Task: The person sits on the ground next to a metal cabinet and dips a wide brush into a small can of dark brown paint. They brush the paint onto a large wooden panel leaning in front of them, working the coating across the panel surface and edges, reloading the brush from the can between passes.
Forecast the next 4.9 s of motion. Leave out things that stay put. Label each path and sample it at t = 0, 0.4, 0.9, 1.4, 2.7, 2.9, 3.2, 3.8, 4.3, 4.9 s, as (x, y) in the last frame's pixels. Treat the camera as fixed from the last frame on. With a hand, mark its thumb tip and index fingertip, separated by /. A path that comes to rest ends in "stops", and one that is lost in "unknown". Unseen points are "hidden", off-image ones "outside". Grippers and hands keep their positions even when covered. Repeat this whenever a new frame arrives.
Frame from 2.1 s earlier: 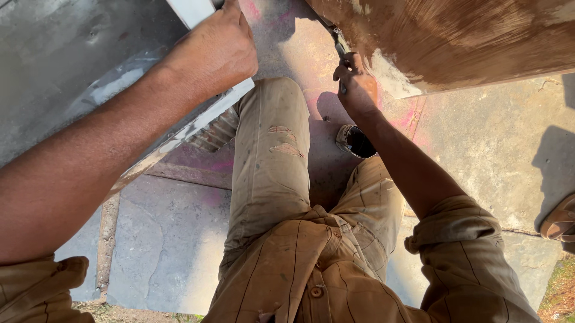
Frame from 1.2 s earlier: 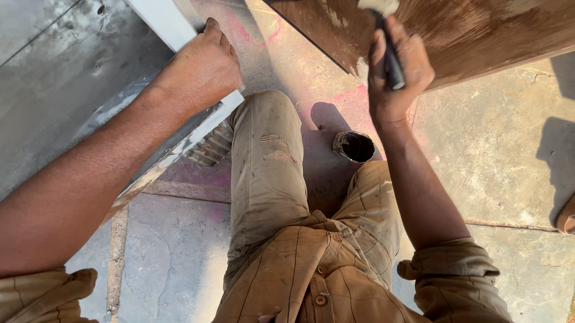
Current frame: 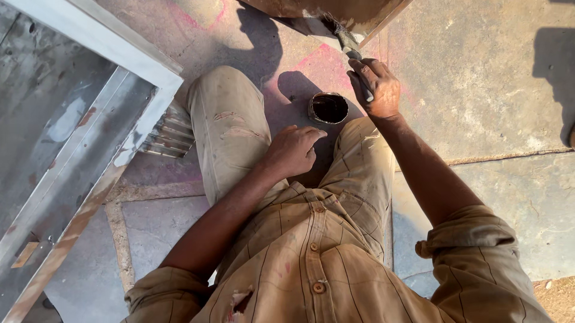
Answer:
wide paintbrush with dark handle: (351, 51) (331, 54) (330, 44) (361, 100) (366, 103) (371, 100) (365, 51) (337, 44) (320, 36) (395, 34)
left hand: (310, 149)/(323, 132) (309, 149)/(318, 138) (310, 147)/(320, 137) (309, 152)/(317, 142) stops
right hand: (350, 75)/(349, 64) (327, 70)/(321, 60) (323, 58)/(322, 46) (378, 90)/(372, 94) (377, 97)/(371, 99) (385, 94)/(380, 95) (366, 71)/(367, 61) (336, 69)/(336, 55) (318, 57)/(319, 45) (401, 57)/(402, 43)

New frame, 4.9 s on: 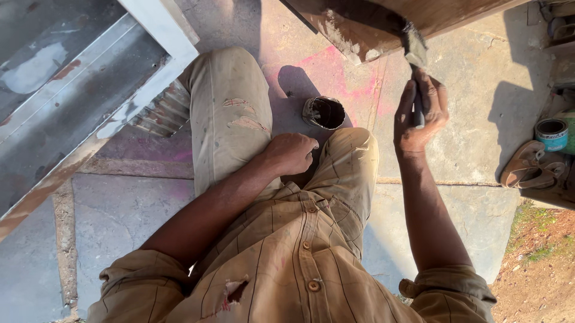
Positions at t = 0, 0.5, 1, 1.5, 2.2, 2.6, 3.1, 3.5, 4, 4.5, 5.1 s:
wide paintbrush with dark handle: (416, 63) (403, 69) (362, 74) (348, 67) (338, 66) (338, 42) (330, 39) (336, 36) (356, 62) (376, 72) (359, 126)
left hand: (308, 156)/(314, 147) (305, 154)/(310, 146) (304, 153)/(309, 146) (306, 153)/(313, 145) (302, 154)/(317, 133) (301, 154)/(311, 133) (302, 154)/(306, 140) (304, 152)/(309, 141) (328, 82)/(337, 96) (312, 68)/(328, 76) (301, 56)/(308, 52)
right hand: (416, 85)/(420, 73) (396, 88)/(399, 79) (356, 90)/(357, 77) (339, 77)/(339, 66) (337, 80)/(325, 76) (345, 73)/(327, 68) (333, 66)/(320, 64) (344, 65)/(329, 61) (361, 85)/(350, 78) (372, 88)/(376, 80) (357, 149)/(359, 148)

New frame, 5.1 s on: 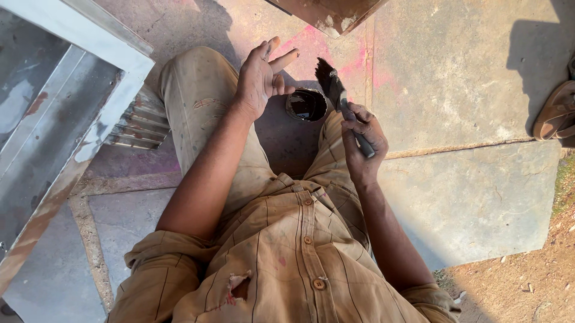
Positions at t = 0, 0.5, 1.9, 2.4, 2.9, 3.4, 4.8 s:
wide paintbrush with dark handle: (341, 101) (382, 98) (443, 138) (447, 137) (379, 69) (351, 56) (334, 48)
left hand: (265, 40)/(278, 35) (262, 43)/(264, 39) (330, 14)/(339, 1) (336, 4)/(334, 13) (299, 23)/(312, 27) (254, 59)/(271, 48) (260, 57)/(273, 42)
right hand: (343, 126)/(344, 125) (383, 121)/(384, 116) (442, 157)/(449, 153) (449, 154)/(455, 150) (389, 88)/(394, 87) (349, 71)/(351, 58) (330, 66)/(328, 56)

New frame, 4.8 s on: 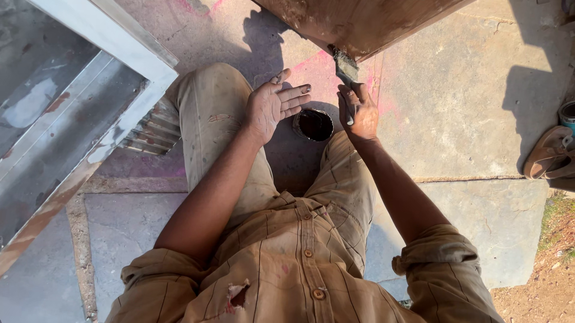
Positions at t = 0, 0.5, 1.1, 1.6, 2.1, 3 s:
wide paintbrush with dark handle: (347, 76) (341, 75) (347, 76) (342, 75) (353, 70) (359, 84)
right hand: (341, 92)/(341, 84) (334, 95)/(333, 85) (333, 95)/(332, 89) (331, 92)/(329, 85) (343, 90)/(340, 83) (353, 96)/(352, 90)

